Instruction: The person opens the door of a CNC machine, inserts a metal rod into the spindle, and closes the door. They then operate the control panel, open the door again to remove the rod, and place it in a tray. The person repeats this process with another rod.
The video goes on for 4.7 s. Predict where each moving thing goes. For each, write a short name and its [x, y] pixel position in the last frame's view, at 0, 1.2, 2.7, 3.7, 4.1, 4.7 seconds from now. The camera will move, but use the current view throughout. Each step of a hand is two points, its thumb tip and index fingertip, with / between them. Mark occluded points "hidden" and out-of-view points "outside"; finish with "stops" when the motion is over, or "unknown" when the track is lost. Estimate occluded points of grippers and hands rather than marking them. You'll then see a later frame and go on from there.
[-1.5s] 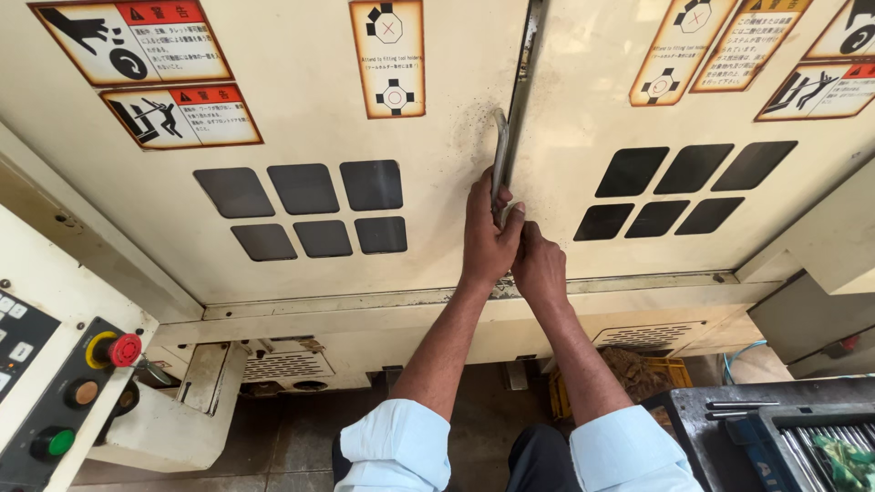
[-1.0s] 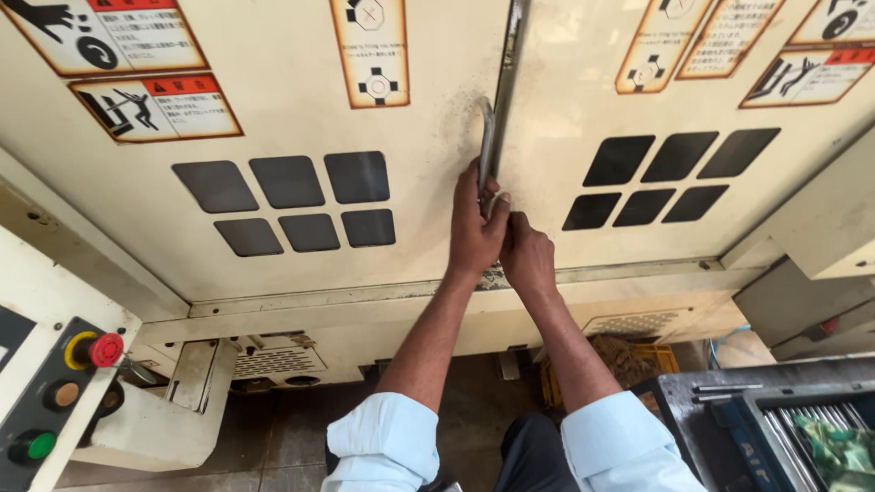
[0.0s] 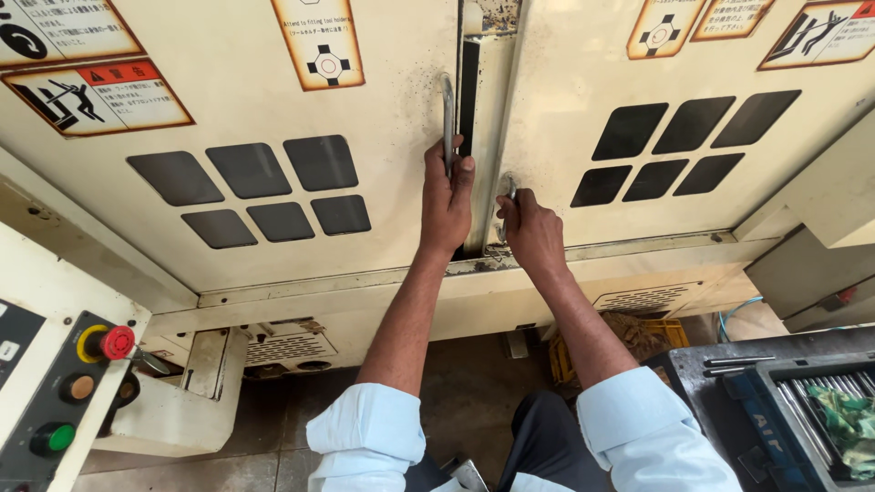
cream sliding door with long handle: [267, 123] [276, 127] [290, 121] [288, 121] [294, 126] [294, 126]
cream sliding door with short handle: [664, 87] [654, 88] [625, 87] [629, 87] stops
left hand: [469, 159]/[460, 139] [468, 160]/[466, 149] [480, 157]/[470, 144] [484, 163]/[470, 143] [484, 162]/[469, 142] [487, 176]/[451, 134]
right hand: [502, 199]/[513, 205] [493, 203]/[508, 209] [489, 207]/[495, 205] [489, 207]/[492, 205] [488, 208]/[492, 203] [482, 236]/[488, 195]

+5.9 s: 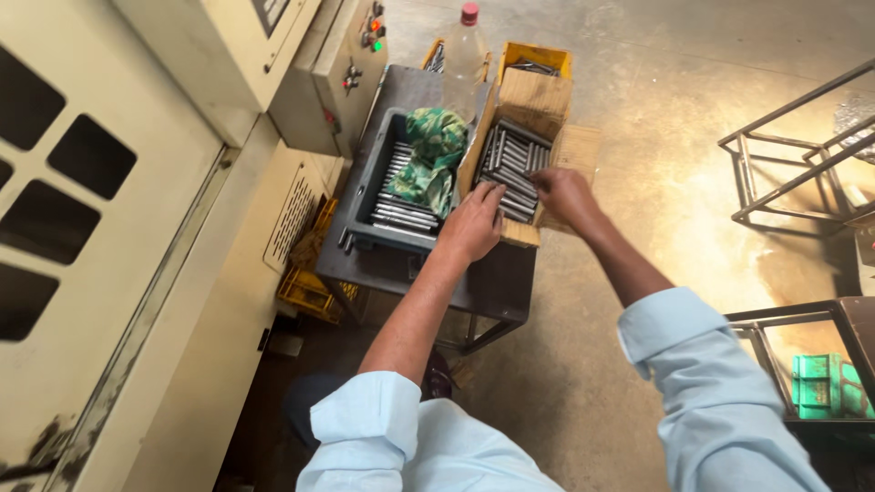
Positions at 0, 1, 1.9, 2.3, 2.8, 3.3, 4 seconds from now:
pair of short steel rods: hidden [504, 177] [251, 256] [71, 435] outside outside outside
left hand: [503, 209]/[505, 181] [483, 207]/[482, 189] [261, 256]/[262, 241] [102, 424]/[106, 410] outside/[12, 469] outside outside
right hand: [531, 180]/[526, 173] [481, 157]/[484, 165] [297, 286]/[297, 272] [68, 429]/[17, 400] outside outside outside

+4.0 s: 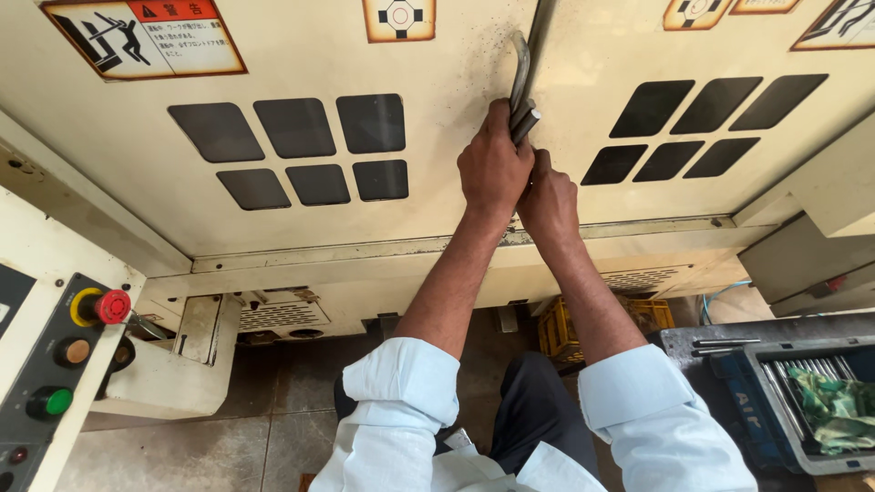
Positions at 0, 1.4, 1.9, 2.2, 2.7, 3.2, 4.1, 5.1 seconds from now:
pair of short steel rods: [521, 124] [521, 126] [521, 126] [520, 125] [520, 125] [519, 125] [521, 125] [520, 107]
left hand: [516, 133]/[506, 110] [520, 132]/[509, 110] [520, 131]/[509, 111] [520, 129]/[508, 111] [521, 129]/[509, 110] [523, 127]/[508, 111] [522, 129]/[509, 109] [521, 121]/[514, 92]
right hand: [521, 176]/[533, 157] [522, 179]/[535, 161] [523, 180]/[534, 161] [523, 179]/[534, 161] [523, 181]/[535, 164] [522, 179]/[534, 162] [522, 179]/[535, 161] [508, 178]/[520, 140]

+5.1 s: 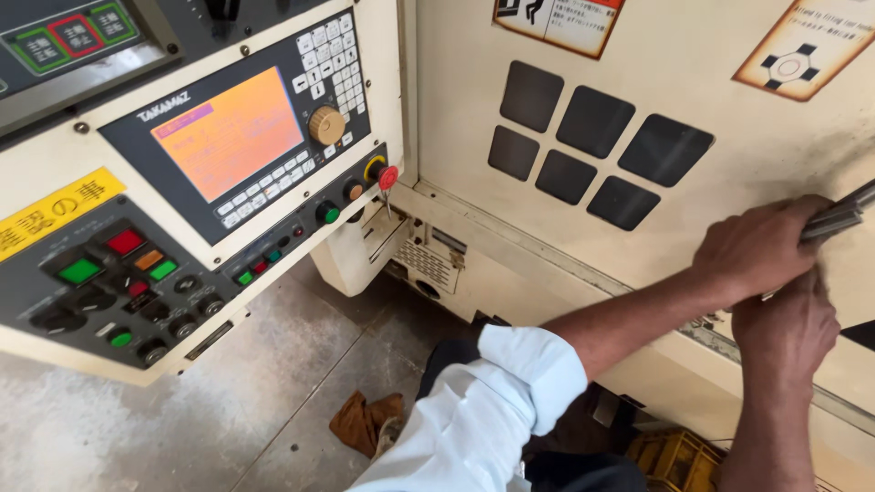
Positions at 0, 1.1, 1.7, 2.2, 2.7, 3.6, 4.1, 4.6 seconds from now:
pair of short steel rods: [827, 223] [569, 205] [551, 230] [557, 229] [578, 205] [771, 218] [789, 224] [809, 231]
left hand: [818, 238]/[829, 205] [567, 216]/[575, 176] [568, 228]/[564, 215] [573, 229]/[568, 211] [587, 208]/[586, 158] [776, 228]/[789, 193] [792, 232]/[782, 222] [783, 244]/[813, 209]
right hand: [755, 284]/[799, 255] [560, 245]/[580, 205] [576, 259]/[602, 232] [591, 254]/[626, 221] [729, 226]/[742, 233] unknown

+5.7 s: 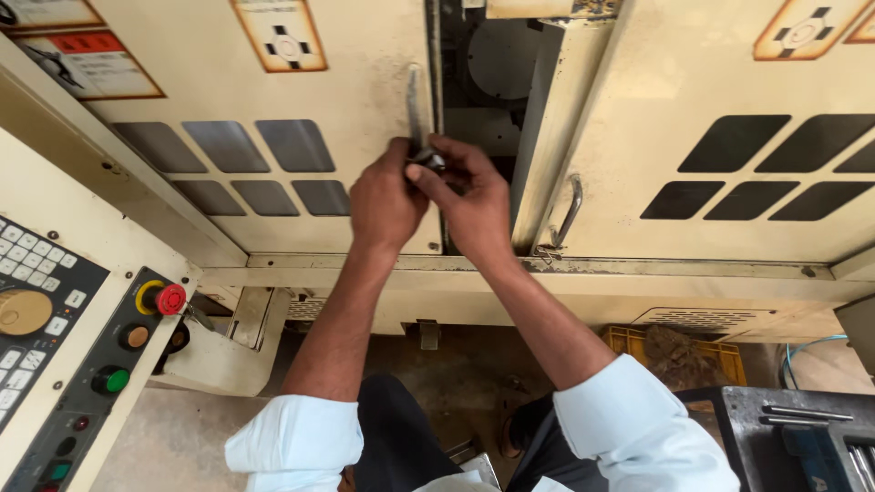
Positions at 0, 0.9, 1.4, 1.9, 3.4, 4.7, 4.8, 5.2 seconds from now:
cream sliding door with long handle: [246, 107] [179, 106] [233, 103] [306, 100] [315, 157] [329, 247] stops
pair of short steel rods: [424, 161] [317, 164] [417, 165] [498, 164] [542, 269] [497, 277] [499, 283] [507, 300]
left hand: [423, 170]/[410, 150] [323, 163]/[308, 162] [419, 168]/[403, 158] [497, 169]/[477, 156] [497, 160]/[482, 157] [478, 213]/[468, 207] [480, 225]/[472, 220] [499, 317]/[486, 283]
right hand: [415, 173]/[433, 145] [311, 175]/[320, 167] [408, 177]/[417, 169] [490, 174]/[495, 173] [536, 239]/[534, 238] [493, 272]/[490, 272] [497, 279]/[495, 280] [514, 277]/[510, 272]

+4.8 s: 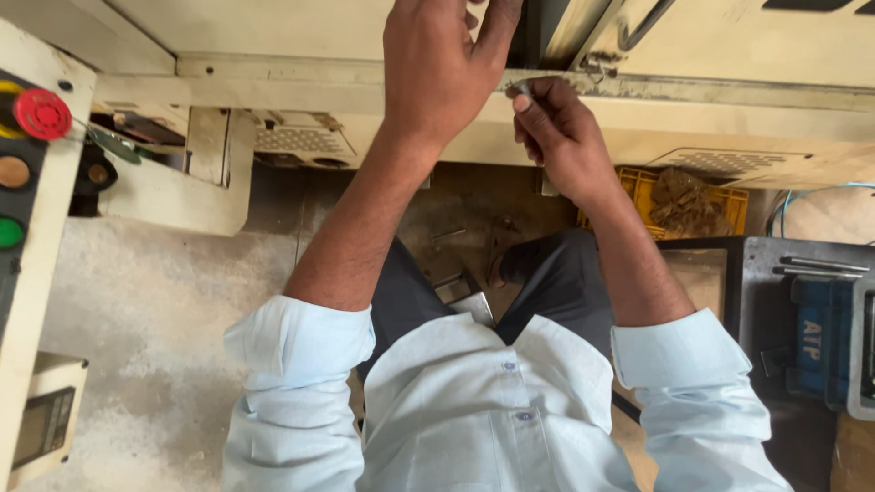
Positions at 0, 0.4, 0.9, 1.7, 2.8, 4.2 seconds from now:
pair of short steel rods: [525, 102] [536, 127] [562, 124] [554, 96] [540, 65] [547, 120]
left hand: outside [521, 150]/[508, 102] [550, 151]/[538, 76] [546, 126]/[549, 53] [531, 100]/[540, 24] [541, 139]/[553, 94]
right hand: [524, 97]/[519, 99] [553, 93]/[545, 86] [574, 110]/[566, 99] [562, 79]/[556, 75] [547, 59]/[545, 48] [578, 125]/[550, 118]

